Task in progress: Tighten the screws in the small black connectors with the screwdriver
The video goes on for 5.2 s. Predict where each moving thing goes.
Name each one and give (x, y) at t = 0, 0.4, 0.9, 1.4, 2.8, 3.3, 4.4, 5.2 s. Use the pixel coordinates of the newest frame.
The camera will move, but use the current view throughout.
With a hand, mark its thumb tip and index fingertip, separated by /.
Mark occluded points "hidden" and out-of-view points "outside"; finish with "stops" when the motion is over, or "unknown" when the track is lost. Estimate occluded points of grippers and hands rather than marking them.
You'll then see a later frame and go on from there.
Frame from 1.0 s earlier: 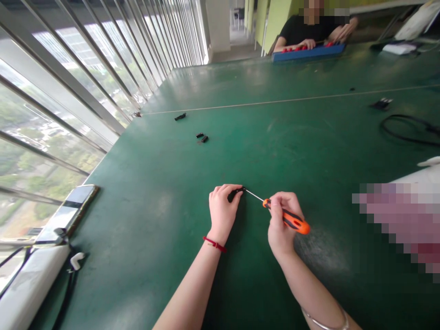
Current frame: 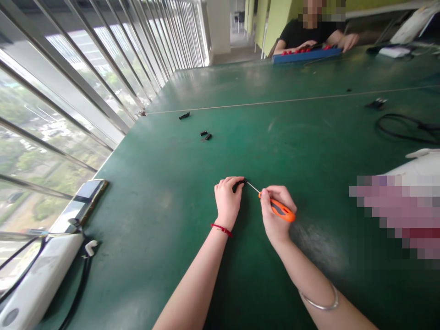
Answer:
orange and black screwdriver: (274, 204) (277, 204) (282, 203) (278, 200) (280, 203) (281, 196) (279, 206) (281, 208)
right hand: (263, 192)/(266, 192) (263, 193)/(268, 192) (271, 193)/(277, 191) (265, 197)/(275, 189) (268, 191)/(271, 193) (268, 191)/(277, 190) (265, 193)/(271, 195) (264, 197)/(271, 196)

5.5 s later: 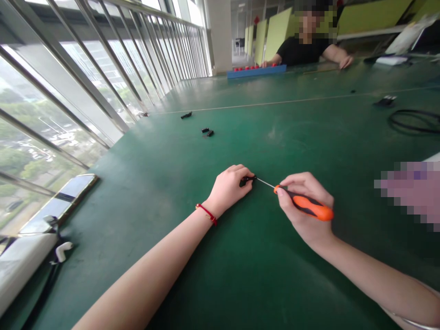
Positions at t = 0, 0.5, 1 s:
orange and black screwdriver: (299, 200) (299, 189) (300, 200)
right hand: (276, 190)/(283, 186) (281, 189)/(292, 178) (277, 188)/(283, 183)

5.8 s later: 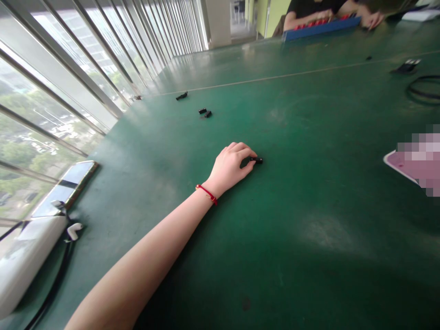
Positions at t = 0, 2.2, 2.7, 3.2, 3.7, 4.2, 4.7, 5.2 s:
orange and black screwdriver: hidden (328, 74) (286, 115) (285, 117) (280, 114) (282, 117) (281, 121) (307, 172)

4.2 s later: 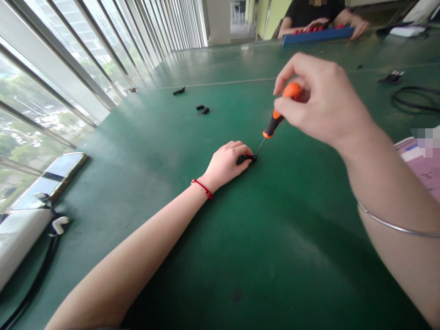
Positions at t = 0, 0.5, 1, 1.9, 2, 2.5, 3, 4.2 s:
orange and black screwdriver: (278, 115) (277, 119) (299, 168) (295, 172) (295, 178) (294, 172) (291, 181) (289, 184)
right hand: (271, 106)/(275, 101) (259, 115)/(273, 121) (287, 162)/(291, 160) (279, 176)/(293, 157) (277, 175)/(281, 167) (279, 178)/(293, 156) (276, 177)/(276, 171) (272, 181)/(279, 162)

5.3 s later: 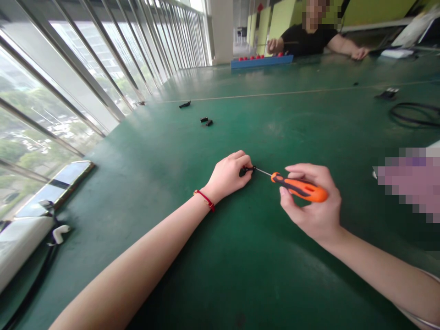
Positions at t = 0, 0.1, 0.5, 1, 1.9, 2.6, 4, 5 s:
orange and black screwdriver: (293, 185) (293, 195) (294, 183) (285, 182) (286, 177) (282, 177) stops
small black connector: (247, 170) (247, 170) (246, 166) (249, 166) (266, 176) (250, 172) (115, 175) (119, 168)
left hand: (249, 172)/(250, 172) (249, 172)/(250, 171) (249, 167)/(251, 168) (253, 168)/(253, 168) (265, 178)/(263, 176) (252, 174)/(252, 174) (112, 178)/(110, 177) (124, 173)/(119, 169)
right hand: (281, 189)/(286, 173) (279, 191)/(281, 177) (278, 183)/(278, 176) (273, 183)/(267, 176) (273, 180)/(270, 177) (273, 184)/(271, 177) (274, 186)/(268, 180) (273, 185)/(267, 180)

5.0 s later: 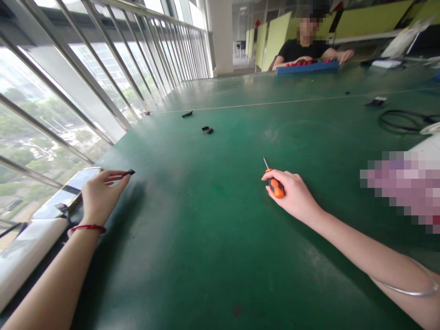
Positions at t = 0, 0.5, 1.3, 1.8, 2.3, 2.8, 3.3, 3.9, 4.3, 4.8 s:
orange and black screwdriver: (274, 182) (275, 181) (296, 184) (296, 185) (299, 182) (298, 186) (298, 183) (295, 180) (295, 185) (294, 189)
small black connector: (128, 173) (242, 166) (246, 170) stops
left hand: (132, 178)/(127, 175) (246, 168)/(245, 165) (251, 171)/(256, 169) stops
right hand: (269, 188)/(263, 183) (265, 188)/(264, 182) (287, 183)/(283, 183) (286, 184)/(283, 183) (285, 181)/(293, 166) (281, 181)/(283, 176) (282, 184)/(290, 169) (282, 185)/(291, 166) (282, 185)/(289, 166) (278, 186)/(278, 178)

